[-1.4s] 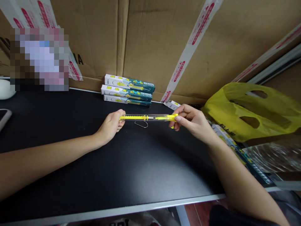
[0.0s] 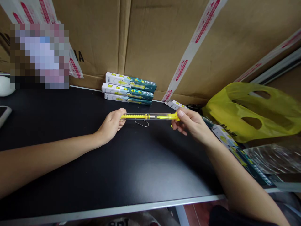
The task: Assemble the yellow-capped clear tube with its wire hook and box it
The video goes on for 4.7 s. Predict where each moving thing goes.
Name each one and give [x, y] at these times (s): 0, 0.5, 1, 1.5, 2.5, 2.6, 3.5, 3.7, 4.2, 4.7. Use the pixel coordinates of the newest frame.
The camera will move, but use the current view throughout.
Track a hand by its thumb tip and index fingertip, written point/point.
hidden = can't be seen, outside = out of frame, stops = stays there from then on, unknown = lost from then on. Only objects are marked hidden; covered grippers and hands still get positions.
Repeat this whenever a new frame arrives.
right hand: [177, 111]/[177, 123] [177, 111]/[175, 122] [177, 110]/[178, 127] [173, 109]/[182, 130] [172, 120]/[175, 117] [172, 122]/[175, 116] [172, 122]/[176, 114] [172, 123]/[177, 113] [173, 118]/[175, 119] [180, 112]/[179, 119]

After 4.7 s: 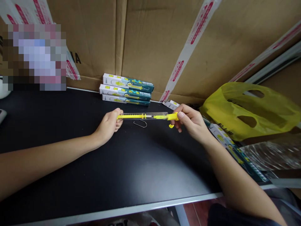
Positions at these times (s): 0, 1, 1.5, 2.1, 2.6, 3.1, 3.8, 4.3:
small yellow end cap: [171, 126] [171, 126] [171, 126] [171, 126] [171, 126] [177, 114] [174, 115] [173, 118]
right hand: [177, 113]/[176, 119] [172, 117]/[174, 113] [169, 115]/[172, 124] [180, 105]/[172, 115] [172, 125]/[172, 125] [176, 115]/[180, 111] [171, 119]/[175, 115] [172, 116]/[173, 115]

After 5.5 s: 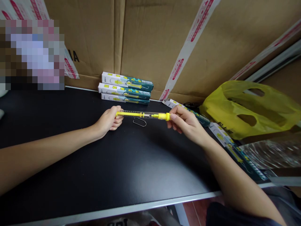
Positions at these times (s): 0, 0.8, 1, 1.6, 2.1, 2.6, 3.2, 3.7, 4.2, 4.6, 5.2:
right hand: [169, 114]/[171, 121] [171, 113]/[172, 122] [169, 111]/[170, 128] [171, 113]/[170, 125] [170, 116]/[172, 116] [173, 111]/[170, 128] [170, 113]/[171, 126] [171, 113]/[171, 123] [172, 114]/[171, 115] [170, 113]/[171, 126] [169, 114]/[171, 126]

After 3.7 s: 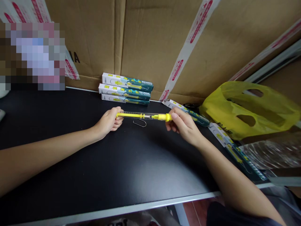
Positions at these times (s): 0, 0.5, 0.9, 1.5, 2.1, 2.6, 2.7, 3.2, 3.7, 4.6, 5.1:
small yellow end cap: [170, 117] [171, 114] [170, 118] [169, 116] [172, 116] [175, 113] [174, 114] [175, 113] [173, 112] [174, 113] [174, 114]
left hand: [121, 109]/[117, 118] [121, 109]/[116, 117] [122, 110]/[117, 117] [121, 109]/[117, 118] [130, 110]/[129, 124] [132, 117]/[132, 118] [133, 117]/[132, 120] [134, 119]/[131, 124] [134, 117]/[129, 124] stops
right hand: [171, 113]/[171, 123] [172, 115]/[171, 115] [170, 113]/[171, 126] [169, 115]/[171, 126] [171, 113]/[170, 115] [169, 115]/[170, 113] [169, 116]/[170, 113] [168, 118]/[169, 114] [172, 114]/[168, 108] [169, 120]/[169, 111] [168, 120]/[169, 111]

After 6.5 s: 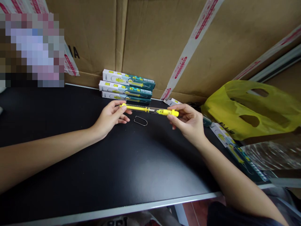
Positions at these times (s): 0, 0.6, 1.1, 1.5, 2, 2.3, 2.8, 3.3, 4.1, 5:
clear tube with yellow plunger and fitting: [149, 110] [145, 113] stops
small yellow end cap: [176, 114] [172, 117] [171, 117] [172, 118] stops
right hand: [167, 116]/[168, 110] [161, 120]/[163, 113] [162, 120]/[162, 113] [162, 120]/[163, 114] [162, 119]/[163, 113] [162, 120]/[162, 115] [162, 121]/[164, 114] [161, 119]/[162, 113] [161, 120]/[161, 115] [161, 122]/[163, 115]

